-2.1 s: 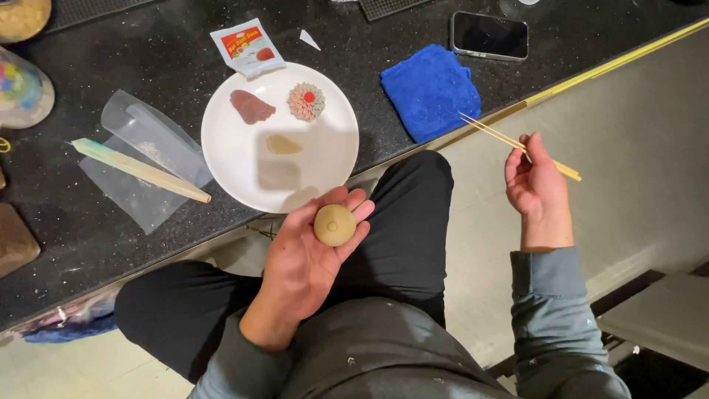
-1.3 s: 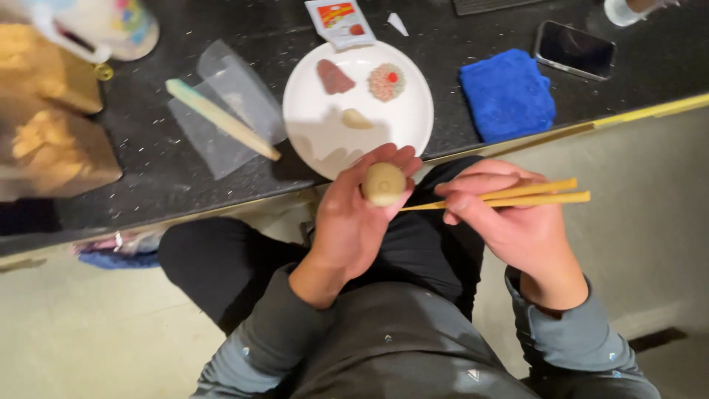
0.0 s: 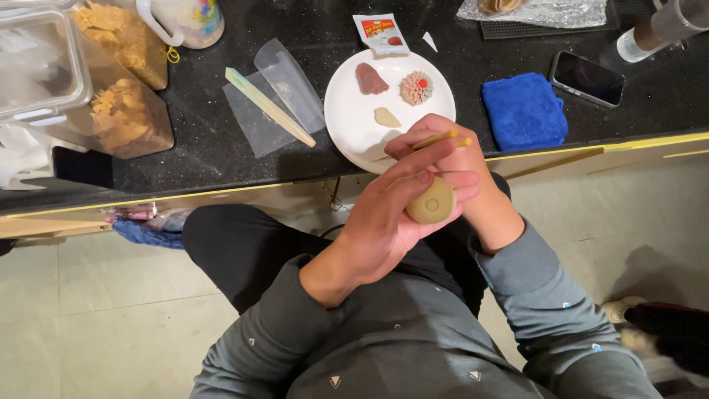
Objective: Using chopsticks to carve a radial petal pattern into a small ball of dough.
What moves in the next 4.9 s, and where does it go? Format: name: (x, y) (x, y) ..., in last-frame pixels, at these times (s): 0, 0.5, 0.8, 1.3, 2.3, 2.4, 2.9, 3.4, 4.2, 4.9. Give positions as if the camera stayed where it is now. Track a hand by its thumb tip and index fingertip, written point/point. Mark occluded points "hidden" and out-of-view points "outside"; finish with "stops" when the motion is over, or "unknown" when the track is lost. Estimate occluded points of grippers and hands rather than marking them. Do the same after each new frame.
tan dough ball: (431, 202) (425, 185) (357, 176) (359, 182) (420, 208) (420, 209) (408, 207) (419, 228) stops
pair of wooden chopsticks: (427, 145) (426, 122) (440, 101) (471, 108) (566, 252) (565, 254) (553, 243) (556, 282) (556, 270) (553, 266)
left hand: (431, 173)/(454, 147) (422, 152)/(446, 116) (340, 154)/(367, 140) (339, 164)/(367, 151) (446, 229)/(423, 160) (445, 227)/(423, 162) (434, 225)/(416, 166) (449, 248)/(434, 188) stops
right hand: (406, 152)/(403, 154) (414, 124)/(411, 132) (415, 103)/(434, 122) (437, 103)/(440, 114) (616, 249)/(574, 239) (619, 251)/(574, 240) (601, 236)/(561, 235) (553, 257)/(628, 294) (628, 271)/(587, 261) (622, 266)/(581, 257)

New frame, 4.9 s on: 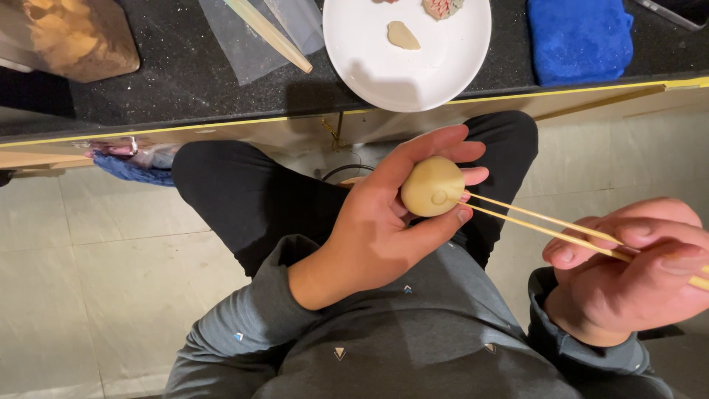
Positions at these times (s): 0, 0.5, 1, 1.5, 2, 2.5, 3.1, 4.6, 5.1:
tan dough ball: (433, 186) (432, 186) (432, 187) (430, 183) (433, 190) (433, 189) (432, 189) (382, 176) hidden
pair of wooden chopsticks: (593, 239) (592, 236) (592, 237) (602, 235) (599, 237) (594, 239) (590, 237) (606, 214) (629, 107)
left hand: (464, 212)/(461, 135) (463, 212)/(461, 135) (464, 212)/(460, 134) (464, 208)/(452, 130) (467, 213)/(453, 132) (469, 212)/(455, 133) (469, 211)/(455, 132) (425, 205)/(400, 120) unknown
right hand: (694, 250)/(631, 229) (691, 239)/(632, 226) (694, 236)/(632, 227) (634, 214)/(640, 233) (695, 222)/(644, 235) (673, 221)/(636, 237) (689, 236)/(636, 230) (706, 210)/(651, 210) (658, 88)/(630, 90)

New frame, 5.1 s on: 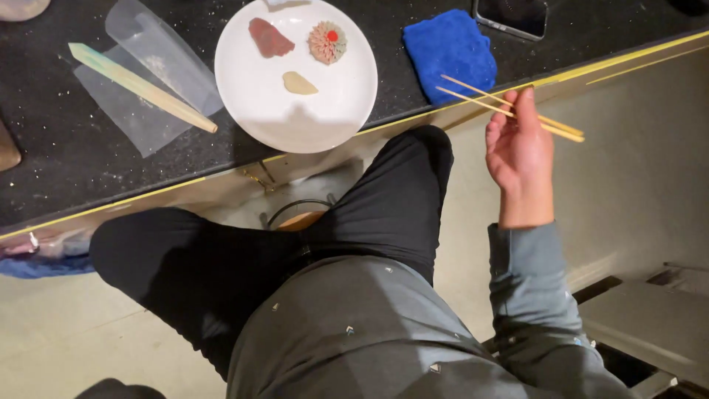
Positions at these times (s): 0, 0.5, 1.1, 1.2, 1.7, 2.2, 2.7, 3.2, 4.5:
tan dough ball: hidden hidden (297, 169) (294, 166) (292, 190) (283, 226) (292, 226) (300, 230) (298, 231)
pair of wooden chopsticks: (512, 110) (500, 114) (496, 122) (498, 126) (452, 191) (462, 216) stops
right hand: (528, 91)/(509, 95) (507, 101)/(501, 104) (502, 110)/(493, 114) (504, 109)/(494, 114) (498, 170)/(473, 181) (520, 188)/(492, 215) (520, 194)/(494, 208) (525, 196)/(494, 203) (518, 198)/(490, 205)

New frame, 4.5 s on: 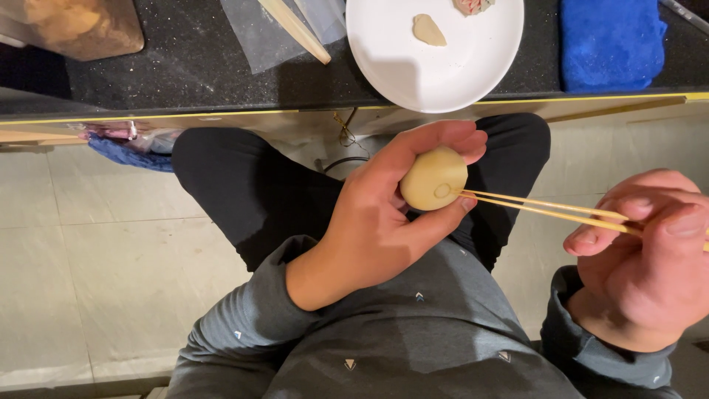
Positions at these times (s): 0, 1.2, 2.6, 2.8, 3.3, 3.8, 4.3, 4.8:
pair of wooden chopsticks: (593, 216) (593, 220) (594, 222) (593, 221) (592, 225) (590, 225) (588, 227) (607, 218)
left hand: (471, 201)/(467, 133) (477, 205)/(471, 139) (479, 207)/(473, 136) (478, 207)/(473, 136) (480, 210)/(472, 138) (477, 208)/(469, 137) (476, 207)/(467, 136) (474, 217)/(463, 130)
right hand: (684, 212)/(632, 213) (688, 214)/(633, 219) (686, 212)/(631, 221) (685, 211)/(631, 222) (679, 214)/(631, 227) (679, 218)/(635, 233) (631, 219)/(633, 238) (614, 203)/(656, 215)

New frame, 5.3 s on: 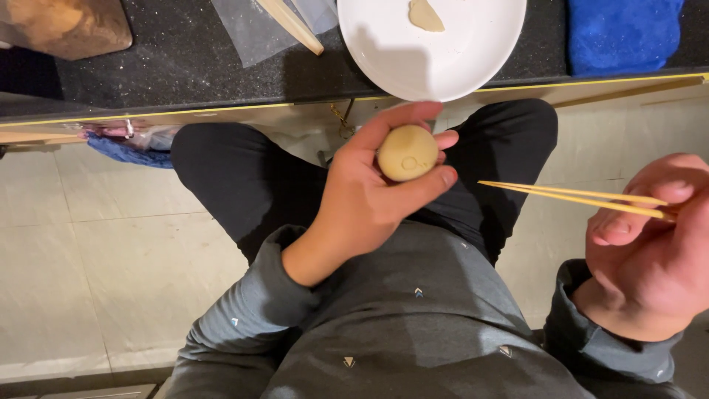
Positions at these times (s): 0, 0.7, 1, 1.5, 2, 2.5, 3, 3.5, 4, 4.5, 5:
tan dough ball: (408, 153) (413, 144) (424, 149) (431, 175) (433, 184) stops
pair of wooden chopsticks: (609, 201) (602, 184) (603, 193) (594, 253) (587, 263) (588, 262) (589, 263) (594, 265) (587, 256) stops
left hand: (450, 175)/(436, 114) (441, 171)/(426, 116) (452, 178)/(446, 108) (470, 208)/(461, 131) (473, 217)/(462, 138) (473, 220)/(465, 138) (476, 220)/(464, 140) (473, 218)/(462, 143) (475, 212)/(463, 147) stops
right hand: (697, 185)/(661, 194) (692, 163)/(605, 208) (705, 191)/(643, 186) (690, 269)/(644, 252) (692, 294)/(634, 265) (697, 295)/(631, 264) (687, 288)/(632, 263) (706, 306)/(650, 277) (707, 279)/(635, 258) (706, 275)/(633, 254) (690, 264)/(629, 252)

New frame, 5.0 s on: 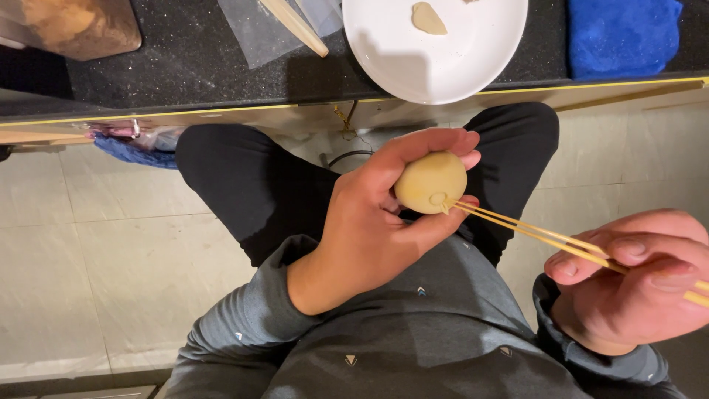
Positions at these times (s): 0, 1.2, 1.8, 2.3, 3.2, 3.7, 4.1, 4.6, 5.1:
pair of wooden chopsticks: (583, 249) (580, 253) (580, 257) (580, 258) (584, 259) (585, 261) (583, 267) (584, 271) (583, 274)
right hand: (684, 261)/(626, 250) (673, 260)/(614, 255) (664, 258)/(610, 254) (658, 253)/(606, 257) (670, 271)/(611, 257) (665, 263)/(608, 262) (646, 264)/(612, 270) (664, 290)/(617, 279) (672, 305)/(618, 284)

